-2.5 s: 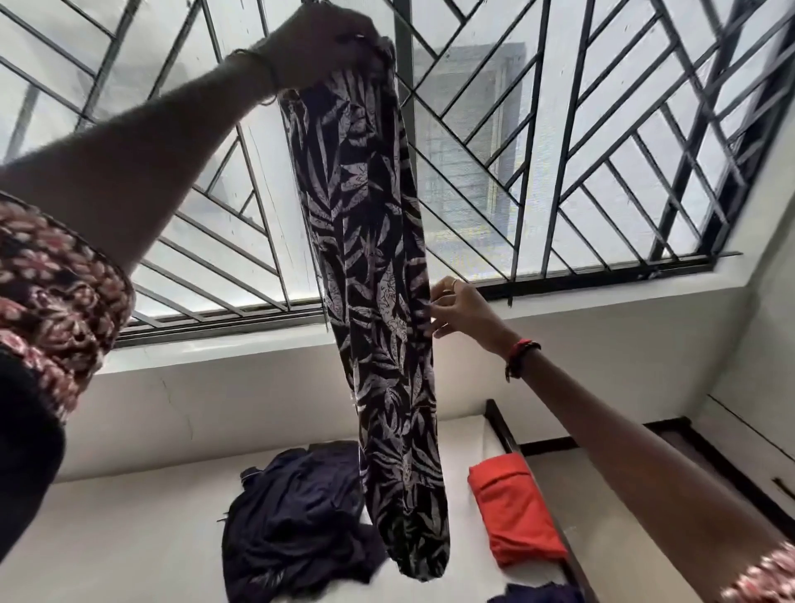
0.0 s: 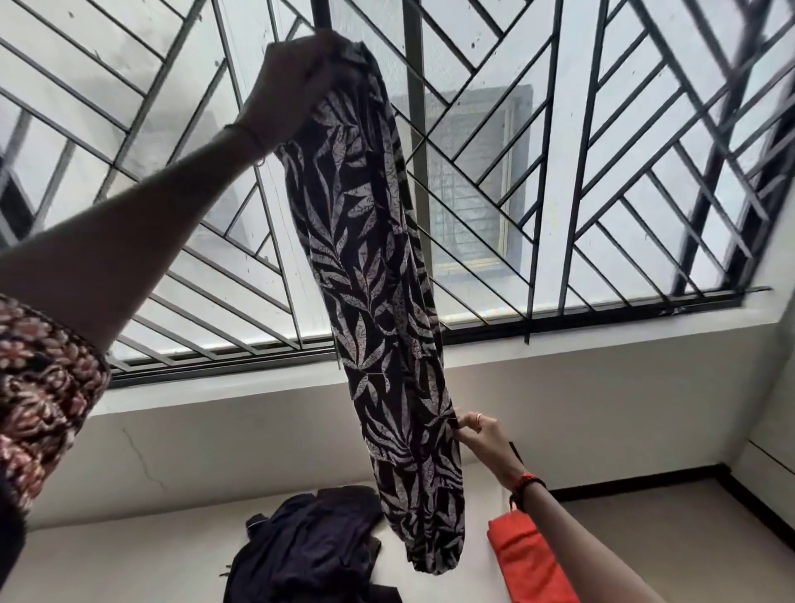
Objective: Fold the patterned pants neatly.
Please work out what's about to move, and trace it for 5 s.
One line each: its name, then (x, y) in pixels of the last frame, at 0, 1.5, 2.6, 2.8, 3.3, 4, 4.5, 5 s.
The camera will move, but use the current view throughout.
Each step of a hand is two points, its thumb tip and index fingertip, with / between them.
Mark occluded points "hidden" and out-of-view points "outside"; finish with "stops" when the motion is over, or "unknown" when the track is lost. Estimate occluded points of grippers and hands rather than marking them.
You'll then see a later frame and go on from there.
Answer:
black and white leaf-patterned pants: hidden (408, 367) (396, 393) (394, 378) (381, 322) (357, 289) (351, 316) (371, 500)

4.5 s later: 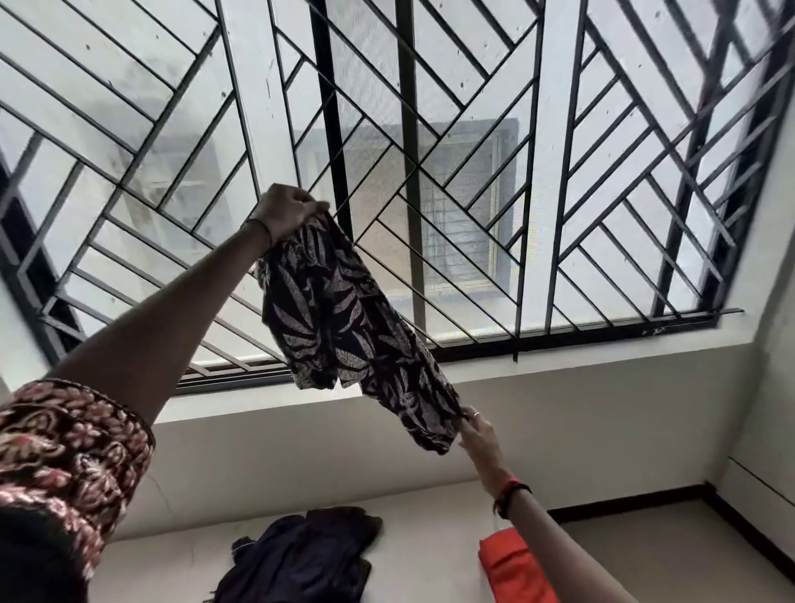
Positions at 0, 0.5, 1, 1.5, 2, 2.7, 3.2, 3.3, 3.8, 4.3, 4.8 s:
black and white leaf-patterned pants: (348, 329) (365, 510) (462, 513) (419, 487) (434, 539) (430, 531) (443, 568) (437, 570) (438, 562) (436, 593) (421, 542)
left hand: (329, 203)/(317, 213) (316, 322)/(305, 312) (373, 406)/(383, 393) (401, 377)/(401, 380) (399, 410)/(404, 431) (397, 441)/(406, 446) (401, 456)/(413, 458) (402, 457)/(412, 462) (424, 491)/(389, 435) (420, 501)/(417, 485) (400, 466)/(402, 461)
right hand: (445, 413)/(445, 415) (493, 341)/(493, 360) (466, 396)/(471, 394) (425, 379)/(428, 388) (406, 431)/(398, 429) (449, 443)/(443, 438) (398, 493)/(401, 477) (402, 510)/(401, 467) (425, 485)/(422, 457) (439, 522)/(429, 477) (439, 468)/(428, 463)

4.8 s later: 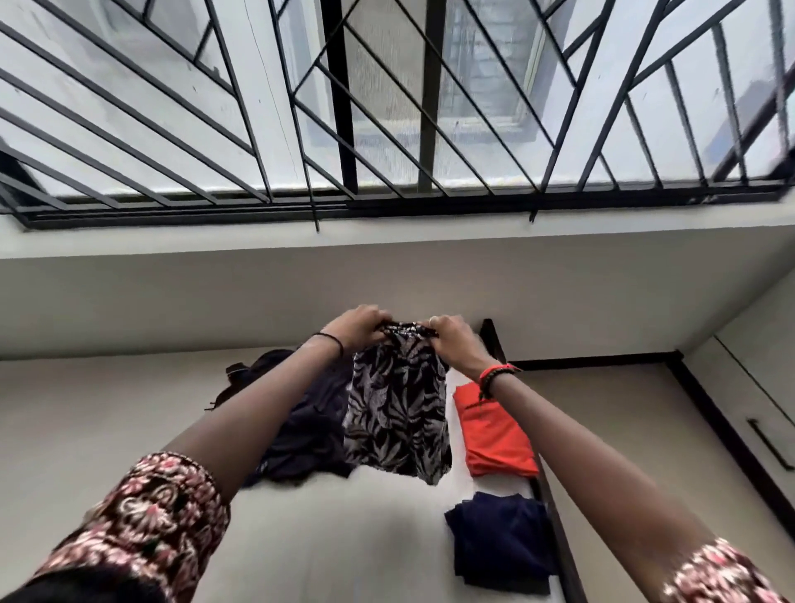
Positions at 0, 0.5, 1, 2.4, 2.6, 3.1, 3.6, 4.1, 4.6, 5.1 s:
black and white leaf-patterned pants: (399, 404) (399, 392) (387, 513) (391, 490) (393, 488) (399, 474) (417, 429) (410, 429) (392, 431) (392, 431)
dark purple pants: (304, 429) (304, 429) (304, 429) (304, 429) (304, 429) (304, 429) (304, 429) (304, 429) (304, 429) (281, 412)
left hand: (383, 331)/(387, 324) (368, 451)/(379, 425) outside (366, 466)/(352, 460) (365, 491)/(349, 497) (384, 473)/(382, 469) (401, 429)/(394, 425) (394, 461)/(390, 447) (334, 454)/(339, 452) (306, 427)/(306, 425)
right hand: (427, 337)/(415, 330) (422, 440)/(405, 424) outside (421, 452)/(437, 437) (423, 472)/(448, 483) (414, 462)/(428, 464) (433, 410)/(454, 407) (442, 423)/(448, 413) (381, 434)/(384, 436) (313, 435)/(316, 428)

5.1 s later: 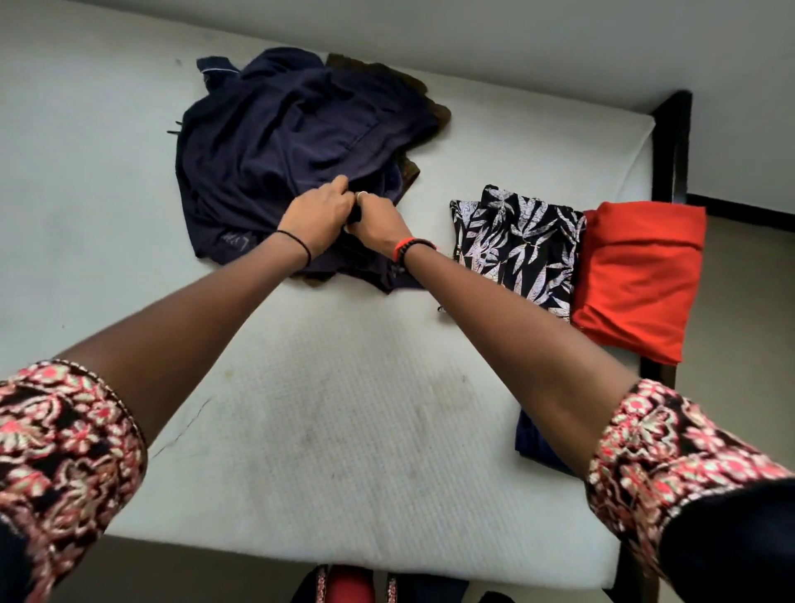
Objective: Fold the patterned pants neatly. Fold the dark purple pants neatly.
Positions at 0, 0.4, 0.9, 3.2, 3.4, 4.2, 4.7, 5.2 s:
left hand: (339, 205)/(340, 200) (311, 207)/(321, 198) outside unknown
right hand: (349, 221)/(355, 211) (332, 225)/(331, 212) outside unknown

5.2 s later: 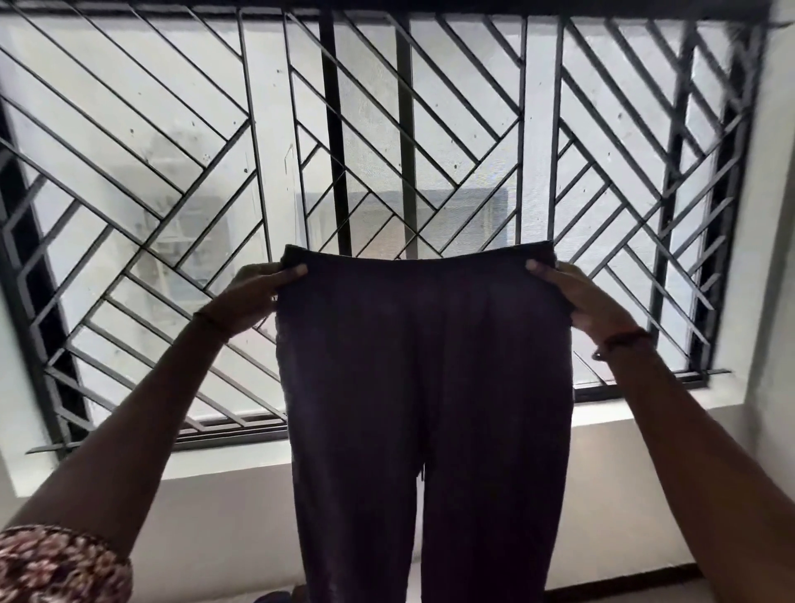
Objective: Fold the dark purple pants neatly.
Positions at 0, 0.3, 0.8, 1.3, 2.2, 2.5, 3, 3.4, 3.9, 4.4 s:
dark purple pants: (425, 423) (423, 430) (407, 418) (411, 406) (420, 439) (414, 426) (412, 415) (408, 419) (393, 410) (382, 403)
left hand: (305, 273)/(316, 279) (307, 283)/(310, 300) (314, 268)/(314, 270) (360, 259)/(362, 259) (392, 300)/(395, 301) (401, 271)/(402, 273) (410, 263)/(397, 238) (418, 239)/(414, 244) (417, 225)/(415, 224) (388, 195)/(381, 195)
right hand: (519, 267)/(512, 272) (533, 268)/(516, 281) (485, 264)/(497, 274) (447, 262)/(450, 265) (433, 294)/(425, 299) (414, 267)/(423, 270) (416, 249)/(411, 262) (419, 230)/(413, 230) (436, 321)/(431, 317) (436, 402)/(434, 407)

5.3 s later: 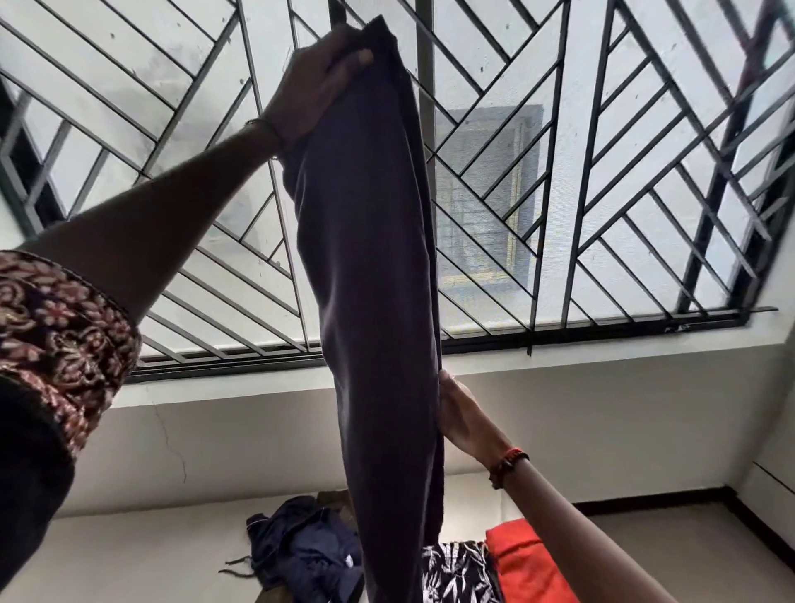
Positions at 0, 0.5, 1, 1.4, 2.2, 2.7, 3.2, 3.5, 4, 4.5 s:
dark purple pants: (376, 317) (358, 338) (367, 364) (383, 387) (387, 472) (400, 448) (387, 389) (373, 369) (372, 426) (334, 492)
left hand: (364, 52)/(368, 55) (327, 87)/(330, 90) (284, 150)/(277, 157) (245, 221)/(237, 233) (412, 395)/(399, 398) (397, 344)/(386, 335) (370, 252)/(365, 247) (329, 237)/(325, 233) (283, 307)/(277, 307) (275, 344)/(270, 345)
right hand: (431, 369)/(412, 374) (411, 435)/(411, 424) (446, 415)/(465, 414) (468, 383)/(464, 387) (404, 380)/(405, 387) (423, 420)/(414, 406) (455, 485)/(453, 474) (480, 505)/(493, 502) (519, 520)/(524, 521) (508, 419)/(508, 422)

